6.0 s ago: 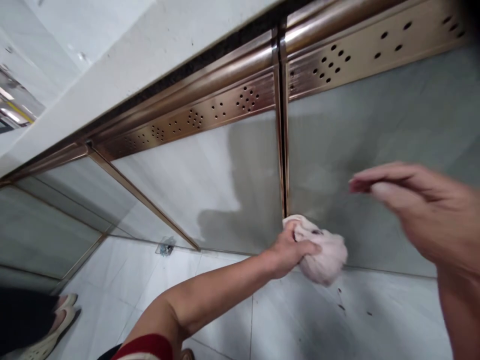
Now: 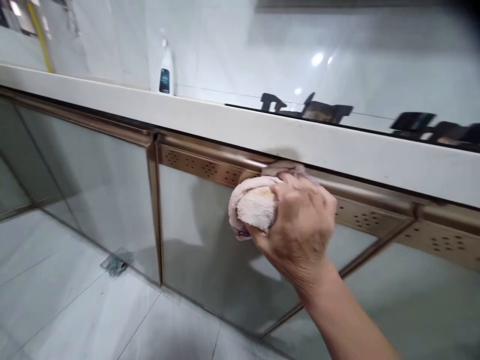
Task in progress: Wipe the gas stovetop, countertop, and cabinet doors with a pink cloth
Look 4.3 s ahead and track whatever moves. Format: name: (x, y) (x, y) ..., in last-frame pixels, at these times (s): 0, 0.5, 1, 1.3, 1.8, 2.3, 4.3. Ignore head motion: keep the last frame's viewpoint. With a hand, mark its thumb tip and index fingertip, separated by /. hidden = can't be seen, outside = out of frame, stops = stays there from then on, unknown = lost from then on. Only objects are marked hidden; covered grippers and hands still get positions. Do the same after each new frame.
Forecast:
pink cloth: (259, 202) (141, 181) (213, 260) (216, 278) (196, 288) (195, 282) (167, 215)
right hand: (249, 212)/(271, 186) (145, 191)/(146, 162) (225, 239)/(227, 228) (231, 254)/(230, 247) (227, 260)/(217, 268) (207, 241)/(215, 254) unknown

